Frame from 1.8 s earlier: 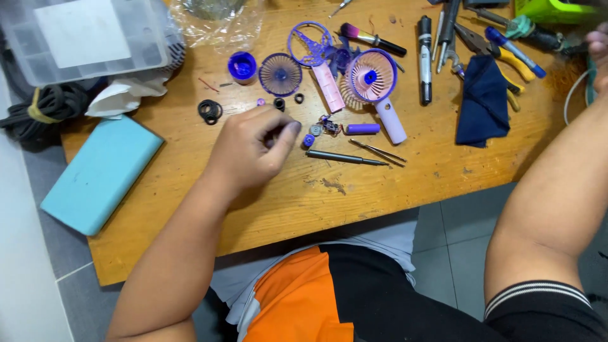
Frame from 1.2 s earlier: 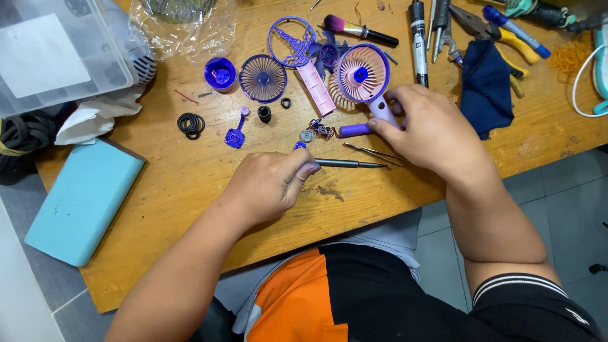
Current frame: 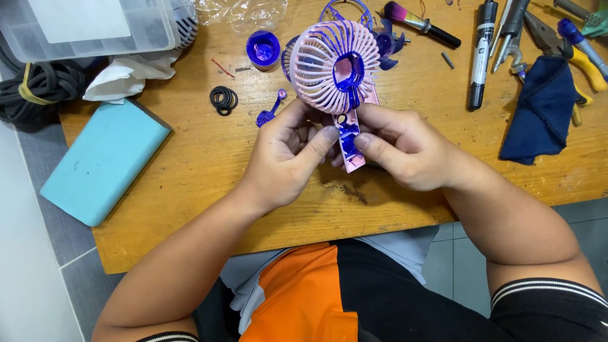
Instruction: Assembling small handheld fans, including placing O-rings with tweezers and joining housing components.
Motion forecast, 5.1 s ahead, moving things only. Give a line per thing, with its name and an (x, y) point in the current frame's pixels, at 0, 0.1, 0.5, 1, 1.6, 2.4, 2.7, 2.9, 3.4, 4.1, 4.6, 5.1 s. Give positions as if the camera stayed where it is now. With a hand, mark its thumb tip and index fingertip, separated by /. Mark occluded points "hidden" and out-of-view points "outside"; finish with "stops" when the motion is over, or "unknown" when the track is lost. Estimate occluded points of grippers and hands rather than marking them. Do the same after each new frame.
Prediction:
pink and purple fan housing: (337, 87) (338, 84) (311, 80) (344, 100) (322, 95) (319, 98) (318, 101) (319, 101) (323, 94) (346, 110) stops
black and silver marker: (482, 55) (482, 55) (482, 55) (482, 53) (484, 27) (449, 33) (444, 34) (434, 41) (440, 37) (470, 139) (473, 145) (459, 160)
left hand: (337, 132)/(338, 114) (337, 136)/(339, 110) (302, 132)/(308, 111) (313, 132)/(325, 102) (306, 123)/(323, 93) (307, 125)/(324, 93) (308, 127)/(325, 94) (308, 128)/(325, 93) (306, 126)/(323, 91) (336, 150)/(342, 109) (335, 152)/(342, 115) (331, 149)/(337, 113)
right hand: (356, 144)/(341, 144) (354, 149)/(344, 149) (412, 93)/(396, 73) (467, 64)/(496, 58) (464, 35)/(475, 17) (444, 36)/(427, 43) (439, 39)/(423, 41) (429, 43)/(419, 38) (429, 44)/(426, 33) (448, 150)/(464, 118) (427, 143)/(450, 116) (415, 171)/(429, 131)

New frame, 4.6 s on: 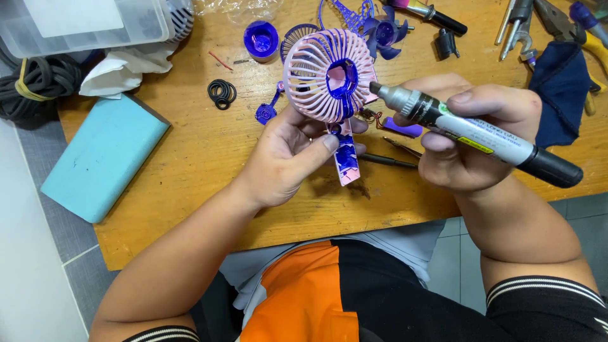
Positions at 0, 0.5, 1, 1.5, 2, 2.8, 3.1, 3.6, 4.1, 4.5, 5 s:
pink and purple fan housing: (333, 93) (330, 94) (318, 85) (316, 82) (350, 90) (338, 83) (339, 83) (344, 98) (346, 103) (342, 107) (340, 105)
black and silver marker: (477, 134) (462, 150) (454, 157) (450, 158) (538, 135) (498, 143) (483, 134) (433, 145) (430, 149) (418, 144) (409, 143)
left hand: (333, 144)/(340, 105) (329, 141)/(335, 104) (320, 133)/(324, 95) (317, 127)/(325, 90) (346, 147)/(334, 102) (327, 128)/(294, 59) (324, 125)/(299, 60) (343, 147)/(319, 80) (345, 152)/(316, 81) (345, 150)/(326, 91) (342, 150)/(323, 87)
right hand: (429, 132)/(452, 103) (416, 162)/(430, 119) (407, 166)/(420, 127) (405, 167)/(420, 134) (502, 135)/(520, 105) (463, 149)/(470, 111) (442, 141)/(456, 103) (398, 146)/(416, 117) (396, 151)/(409, 118) (383, 145)/(393, 114) (377, 144)/(382, 116)

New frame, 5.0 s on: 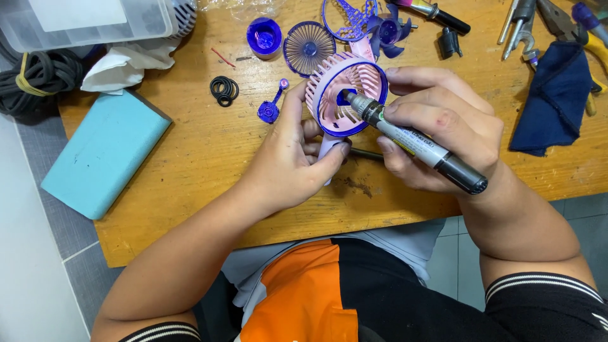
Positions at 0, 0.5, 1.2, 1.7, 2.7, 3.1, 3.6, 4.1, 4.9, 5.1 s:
black and silver marker: (414, 141) (412, 140) (410, 144) (413, 141) (412, 148) (425, 138) (418, 150) (417, 148) (424, 148) (434, 145)
left hand: (345, 147)/(327, 83) (343, 146)/(328, 80) (342, 146)/(327, 78) (339, 146)/(326, 77) (336, 146)/(325, 77) (336, 150)/(327, 83) stops
right hand: (381, 141)/(387, 113) (382, 146)/(385, 117) (382, 145)/(384, 121) (386, 147)/(387, 117) (383, 150)/(385, 124) (390, 143)/(394, 118) (388, 152)/(388, 128) (387, 146)/(388, 123) (393, 148)/(395, 124) (394, 144)/(399, 119)

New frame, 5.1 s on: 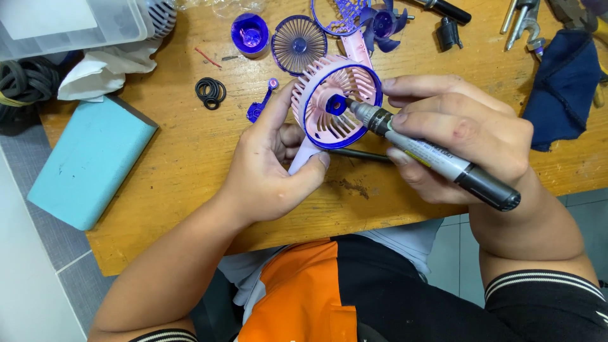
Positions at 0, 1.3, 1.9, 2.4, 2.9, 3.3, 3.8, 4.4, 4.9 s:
pink and purple fan housing: (333, 108) (335, 110) (335, 110) (335, 110) (334, 108) (332, 106) (333, 107) (334, 108) (343, 119)
black and silver marker: (431, 154) (432, 155) (428, 163) (417, 162) (415, 165) (418, 166) (423, 158) (424, 154) (430, 159)
left hand: (324, 155)/(313, 80) (325, 156)/(321, 84) (326, 158)/(320, 86) (327, 158)/(324, 91) (328, 155)/(314, 81) (325, 155)/(305, 77) (327, 157)/(313, 81) (327, 156)/(316, 79) (332, 162)/(339, 95)
right hand: (389, 153)/(394, 126) (389, 153)/(394, 127) (388, 159)/(392, 133) (381, 166)/(381, 139) (378, 164)/(384, 137) (382, 165)/(388, 139) (383, 154)/(394, 128) (386, 151)/(400, 124) (388, 159)/(405, 132)

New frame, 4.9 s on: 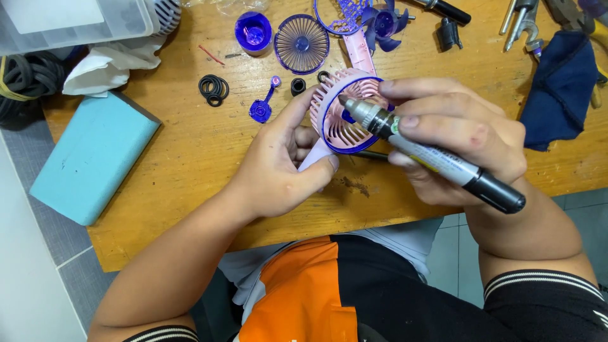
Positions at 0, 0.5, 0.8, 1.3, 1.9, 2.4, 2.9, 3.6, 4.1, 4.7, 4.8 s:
pink and purple fan housing: (344, 116) (344, 114) (343, 114) (343, 114) (343, 114) (343, 113) (342, 114) (336, 110) (332, 107) (333, 109) (336, 115)
black and silver marker: (429, 153) (408, 169) (411, 164) (414, 159) (407, 165) (425, 150) (424, 152) (438, 140) (446, 136) (488, 133) (515, 127)
left hand: (333, 159)/(340, 93) (331, 157)/(329, 80) (331, 155)/(330, 80) (331, 156)/(333, 84) (331, 155)/(335, 85) (329, 156)/(336, 87) (328, 156)/(334, 86) (327, 154)/(329, 81) (325, 151)/(320, 75) (321, 155)/(318, 75) (320, 159)/(328, 87)
right hand: (389, 153)/(405, 127) (375, 166)/(383, 145) (380, 165)/(385, 142) (380, 159)/(389, 136) (377, 157)/(387, 137) (384, 147)/(398, 124) (386, 147)/(401, 122) (399, 136)/(417, 109) (407, 132)/(429, 103) (440, 129)/(465, 93) (472, 129)/(500, 86)

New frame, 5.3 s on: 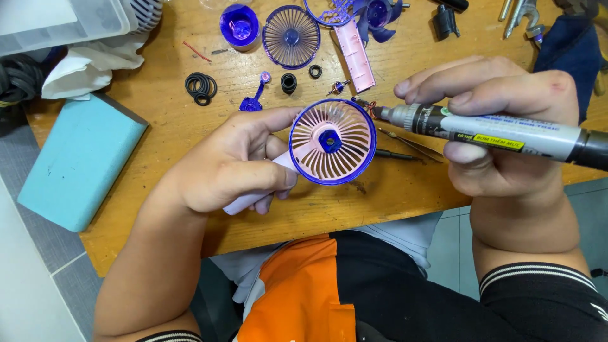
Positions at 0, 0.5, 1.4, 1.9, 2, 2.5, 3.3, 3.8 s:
pink and purple fan housing: (319, 148) (319, 137) (336, 123) (315, 143) (316, 139) stops
black and silver marker: (503, 134) (500, 141) (507, 71) (411, 134) (402, 140) (394, 164) (384, 170) (415, 151)
left hand: (295, 178)/(329, 126) (294, 170)/(317, 106) (313, 165)/(337, 115) (282, 96)/(337, 109) (282, 101)/(338, 110) (287, 108)/(333, 80) (286, 113)/(323, 79) (288, 112)/(330, 82)
right hand: (454, 149)/(456, 107) (430, 144)/(448, 102) (495, 76)/(496, 43) (383, 143)/(394, 106) (372, 148)/(377, 113) (351, 164)/(366, 130) (346, 165)/(355, 130) (367, 156)/(374, 117)

